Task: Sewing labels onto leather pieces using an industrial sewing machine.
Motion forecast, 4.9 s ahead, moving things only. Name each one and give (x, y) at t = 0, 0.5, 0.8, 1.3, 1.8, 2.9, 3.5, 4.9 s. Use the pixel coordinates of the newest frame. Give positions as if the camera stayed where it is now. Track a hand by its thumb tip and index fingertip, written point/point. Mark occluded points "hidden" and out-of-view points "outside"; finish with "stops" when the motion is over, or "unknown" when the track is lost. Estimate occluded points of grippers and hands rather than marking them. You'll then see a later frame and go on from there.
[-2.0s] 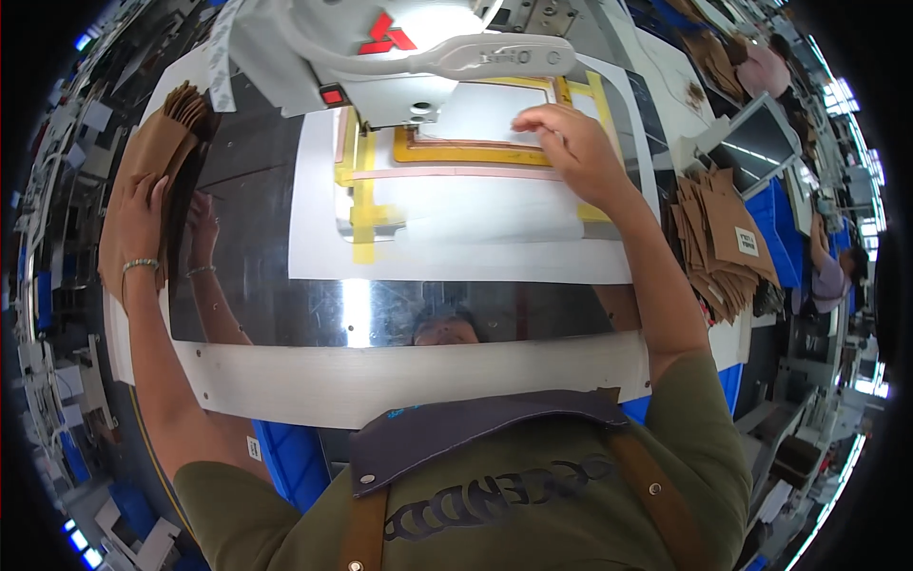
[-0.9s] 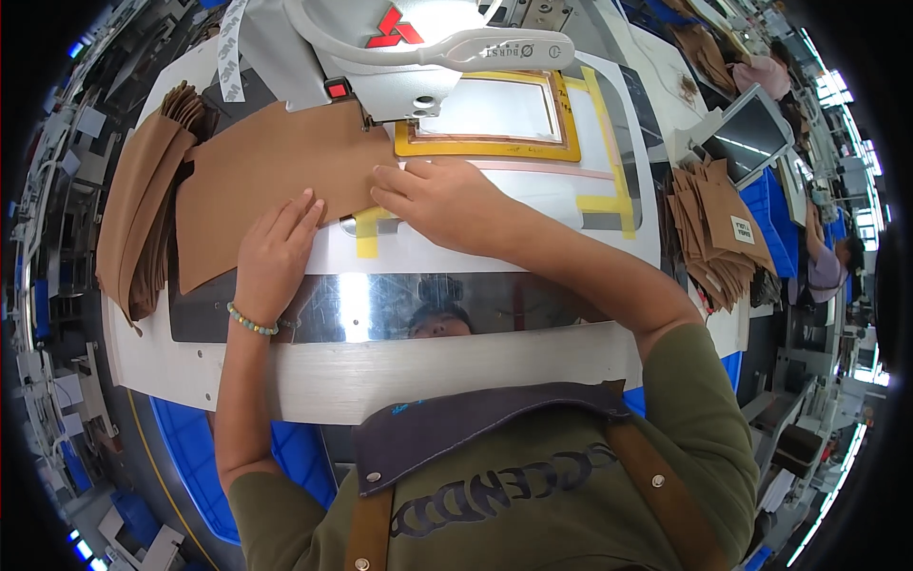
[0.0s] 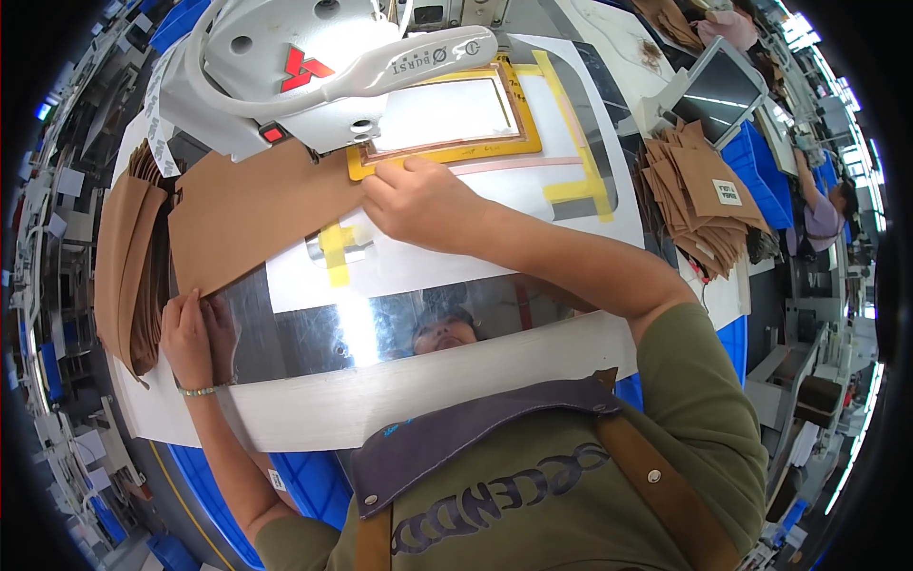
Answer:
large brown leather panel: (261, 207) (416, 127) (438, 123) (441, 127) (443, 123) (543, 112) stops
brown pocket piece with white label: (718, 183) (718, 183) (718, 183) (718, 183) (718, 183) (710, 187) (557, 171) (417, 122)
left hand: (193, 305)/(192, 294) (281, 216)/(286, 200) (312, 213)/(324, 192) (309, 230)/(314, 187) (316, 227)/(313, 183) (310, 229)/(310, 189) (283, 195)/(281, 167) (339, 155)/(347, 132)
right hand: (391, 205)/(395, 206) (551, 170)/(551, 168) (581, 163)/(578, 157) (582, 171)/(582, 135) (568, 184)/(564, 149) (726, 191)/(724, 175) (534, 76)/(526, 67) (423, 110)/(413, 107)

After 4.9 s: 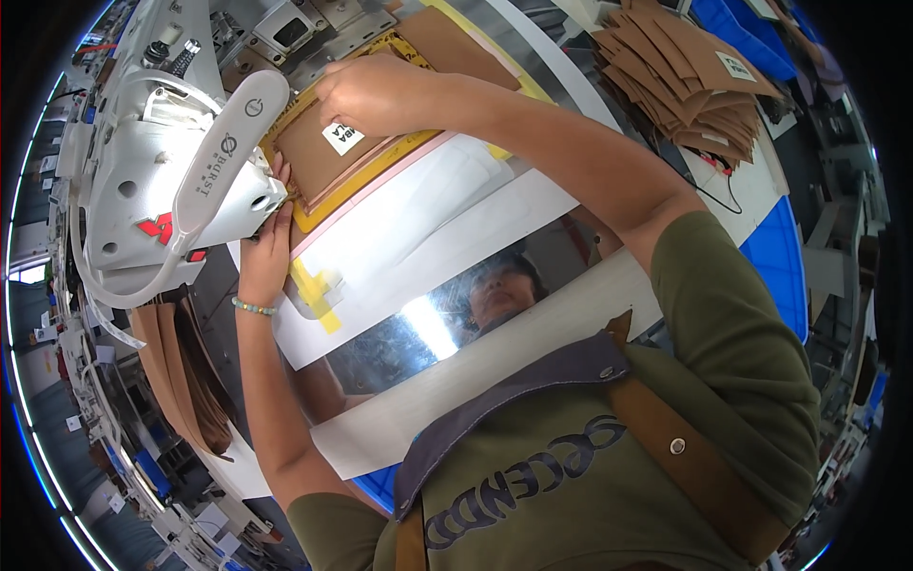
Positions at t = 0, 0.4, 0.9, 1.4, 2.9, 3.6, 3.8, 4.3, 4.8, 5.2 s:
brown pocket piece with white label: (337, 140) (337, 133) (364, 102) (355, 104) (369, 179) (390, 191) (386, 188) (386, 188) (378, 195) (353, 199)
left hand: (287, 207)/(286, 179) (291, 197)/(298, 166) (269, 193)/(266, 169) (279, 178)/(281, 149) (261, 236)/(260, 223) (301, 283)/(304, 258) (334, 265)/(333, 230) (347, 243)/(339, 203) (353, 241)/(337, 201) (370, 236)/(358, 198)
right hand: (338, 124)/(330, 125) (340, 161)/(319, 171) (340, 174)/(315, 201) (336, 175)/(312, 203) (337, 180)/(319, 190) (415, 152)/(391, 145) (466, 142)/(435, 126) (472, 140)/(434, 125) (462, 143)/(427, 126) (436, 158)/(414, 146)

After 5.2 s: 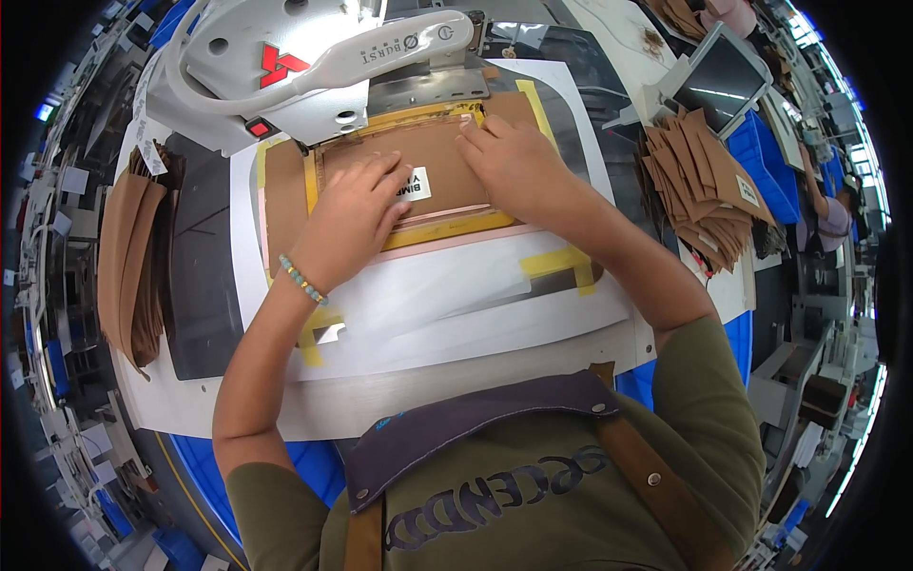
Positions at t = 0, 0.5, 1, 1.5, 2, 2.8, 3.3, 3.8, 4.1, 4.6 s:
brown pocket piece with white label: (407, 166) (363, 179) (315, 188) (315, 198) (296, 200) (294, 187) (288, 171) (284, 157) (275, 158) (296, 156)
left hand: (402, 207)/(407, 168) (387, 204)/(394, 170) (371, 201)/(373, 165) (314, 214)/(327, 177) (342, 262)/(353, 215) (343, 274)/(362, 219) (342, 244)/(361, 194) (343, 201)/(358, 158) (338, 175)/(346, 147) (211, 183)/(212, 160)
right hand: (484, 168)/(472, 150) (445, 179)/(429, 157) (396, 178)/(396, 168) (423, 185)/(399, 171) (392, 193)/(361, 179) (400, 212)/(370, 200) (397, 216)/(372, 205) (408, 188)/(381, 178) (423, 171)/(403, 160) (428, 172)/(411, 161)

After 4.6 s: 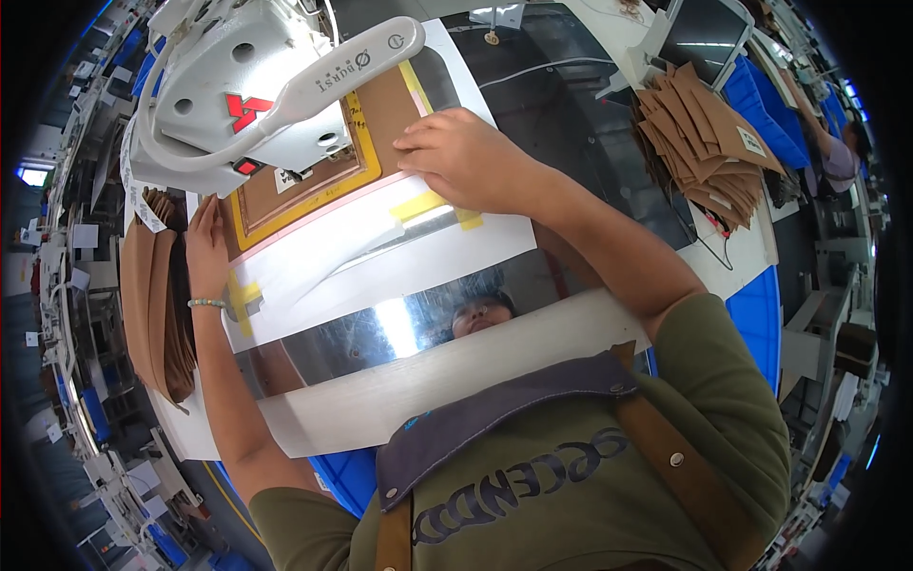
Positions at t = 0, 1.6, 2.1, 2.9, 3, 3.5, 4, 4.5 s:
large brown leather panel: (379, 121) (360, 155) (238, 339) (279, 470) (313, 480) (302, 477) hidden hidden
brown pocket piece with white label: (292, 181) (340, 171) (242, 371) (298, 479) (324, 481) (312, 487) hidden hidden
left hand: (217, 219)/(214, 197) (251, 234)/(255, 207) (234, 444)/(219, 417) (312, 513)/(295, 513) (328, 519)/(312, 518) (209, 412)/(195, 402) (311, 212)/(284, 177) (304, 206)/(279, 172)
right hand: (424, 174)/(406, 166) (443, 240)/(423, 218) (450, 205)/(430, 182) (459, 198)/(440, 181) (458, 195)/(439, 178) (460, 210)/(442, 193) (454, 214)/(438, 199) (455, 195)/(437, 179)

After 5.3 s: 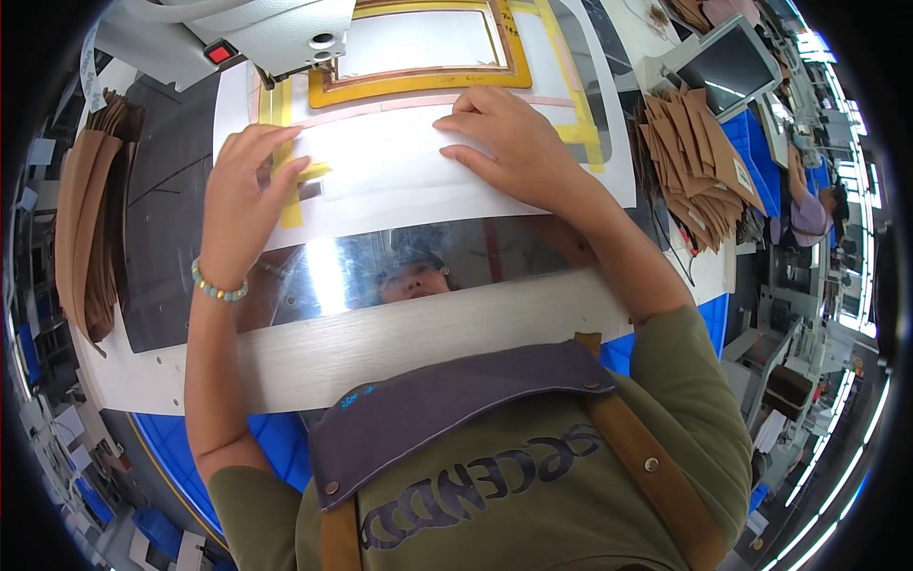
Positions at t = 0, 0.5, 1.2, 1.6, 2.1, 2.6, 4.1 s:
translucent white strip: (435, 154) (432, 149) (424, 95) (441, 50) (425, 48) (422, 57) (410, 58)
left hand: (297, 167)/(291, 133) (318, 153)/(304, 158) (328, 152)/(324, 130) (317, 159)/(308, 126) (347, 158)/(318, 103) (350, 155)/(321, 97) (343, 149)/(316, 95)
right hand: (451, 152)/(444, 128) (454, 146)/(447, 126) (402, 83)/(397, 82) (415, 39)/(415, 41) (364, 69)/(381, 69) (355, 83)/(371, 80) (492, 65)/(489, 65)

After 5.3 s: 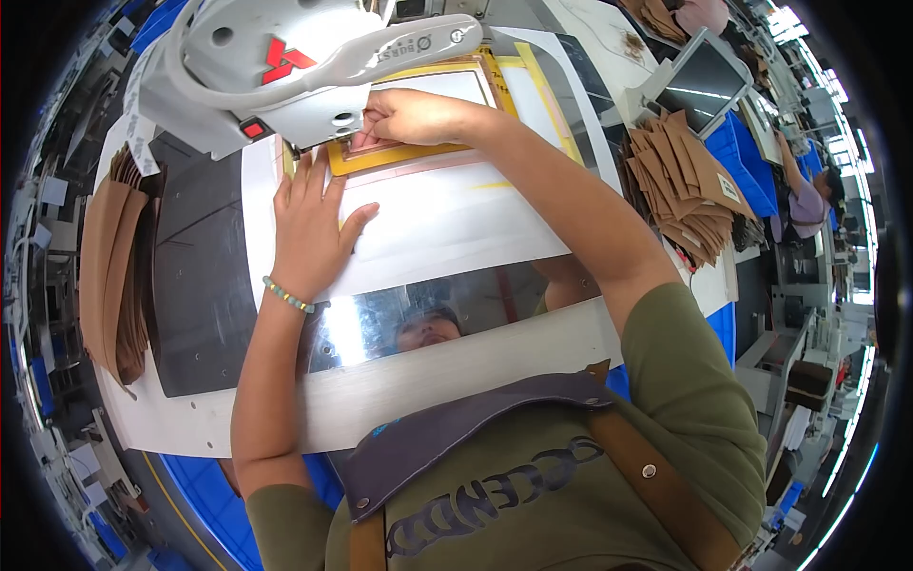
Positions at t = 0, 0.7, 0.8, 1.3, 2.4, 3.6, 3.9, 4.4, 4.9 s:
large brown leather panel: (104, 267) (104, 267) (104, 267) (95, 280) (223, 227) (402, 125) (410, 123) (404, 118) (405, 125)
left hand: (366, 207)/(338, 159) (264, 221)/(233, 186) (228, 230)/(208, 208) (110, 260)/(100, 252) (253, 278)/(257, 242) (302, 201)/(309, 184) (292, 217)/(302, 191) (289, 211)/(293, 197) (278, 213)/(284, 198)
right hand: (380, 129)/(356, 135) (596, 115)/(579, 108) (615, 116)/(598, 109) (605, 134)/(592, 131) (444, 225)/(423, 221) (550, 157)/(548, 155) (513, 130)/(504, 119) (469, 101)/(461, 85) (515, 121)/(513, 74)

